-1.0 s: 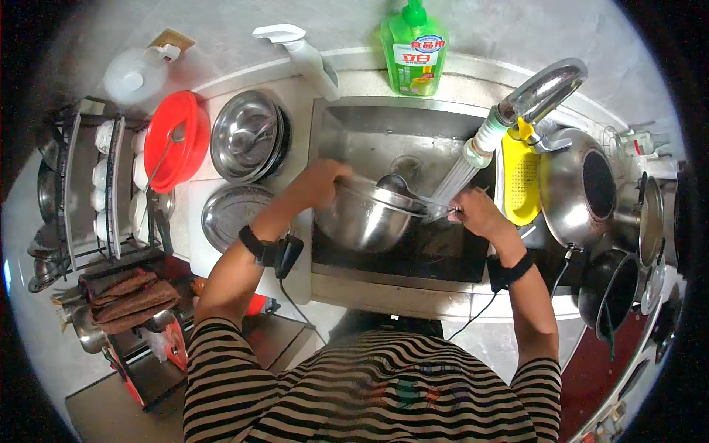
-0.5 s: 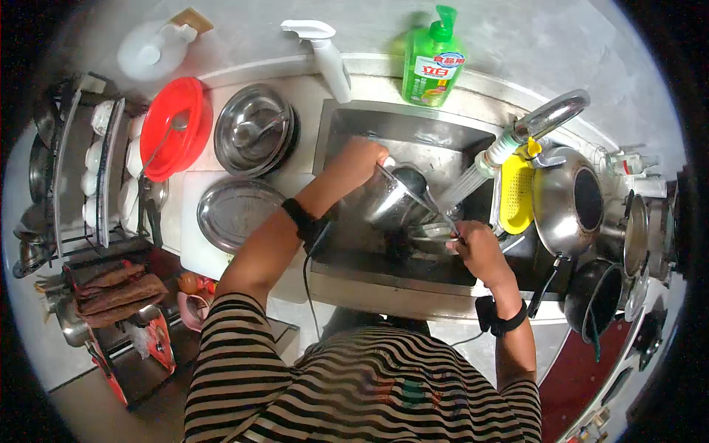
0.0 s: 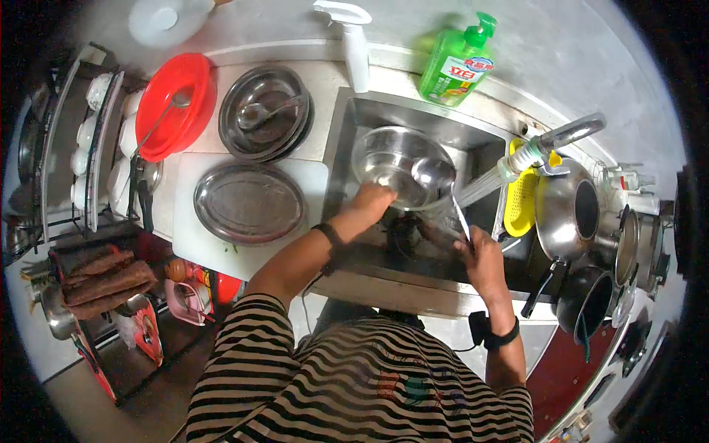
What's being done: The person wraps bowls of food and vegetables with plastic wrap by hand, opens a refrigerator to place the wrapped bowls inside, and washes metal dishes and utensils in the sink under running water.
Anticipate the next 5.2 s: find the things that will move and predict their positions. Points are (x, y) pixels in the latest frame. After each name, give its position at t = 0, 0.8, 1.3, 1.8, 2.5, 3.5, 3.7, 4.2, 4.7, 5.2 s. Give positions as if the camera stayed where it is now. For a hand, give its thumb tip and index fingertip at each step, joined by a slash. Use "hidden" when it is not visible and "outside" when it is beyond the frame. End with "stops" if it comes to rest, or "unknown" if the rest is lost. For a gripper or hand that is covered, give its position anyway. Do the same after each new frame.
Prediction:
stainless steel bowl: (403, 167) (402, 165) (429, 179) (446, 186) stops
glass lid with metal rim: (452, 217) (393, 189) (422, 179) (432, 180) (432, 180) hidden hidden hidden hidden hidden
left hand: (388, 201)/(390, 201) (350, 185)/(345, 173) (386, 187)/(384, 178) (410, 197)/(418, 179) (451, 229)/(441, 223) (522, 343)/(522, 338) (534, 342)/(532, 338) (554, 358)/(551, 354) (558, 351)/(555, 349) (565, 354)/(563, 351)
right hand: (461, 243)/(470, 238) (404, 214)/(408, 209) (423, 216)/(430, 209) (449, 259)/(451, 264) (436, 409)/(436, 412) (567, 379)/(569, 376) (581, 366)/(584, 362) (606, 331)/(607, 326) (606, 320)/(604, 315) (609, 316)/(608, 310)

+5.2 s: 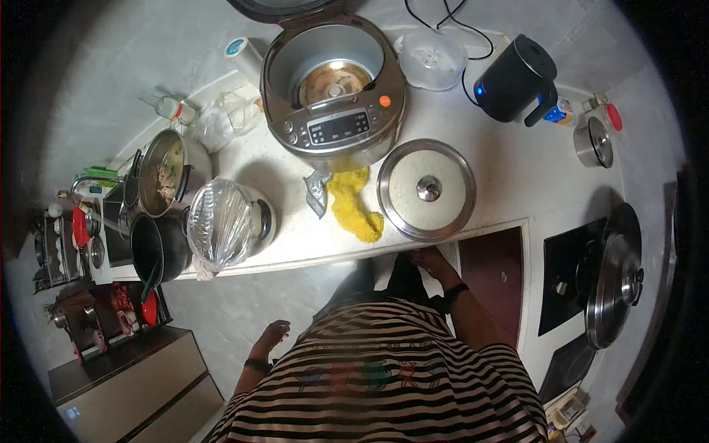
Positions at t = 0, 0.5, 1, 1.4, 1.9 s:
black electric kettle: (515, 80) (515, 80) (515, 75) (528, 85) (394, 257)
dark red cabinet door: (419, 248) (435, 247) (454, 245) (469, 244) (469, 244)
left hand: (286, 328)/(290, 325) (304, 311)/(307, 306) (322, 337)/(323, 330) (329, 351)/(328, 348) (323, 392)/(324, 388)
right hand: (414, 252)/(412, 242) (517, 175)/(522, 166) (535, 92)/(538, 92) (562, 98)/(565, 101) (535, 297)/(531, 270)

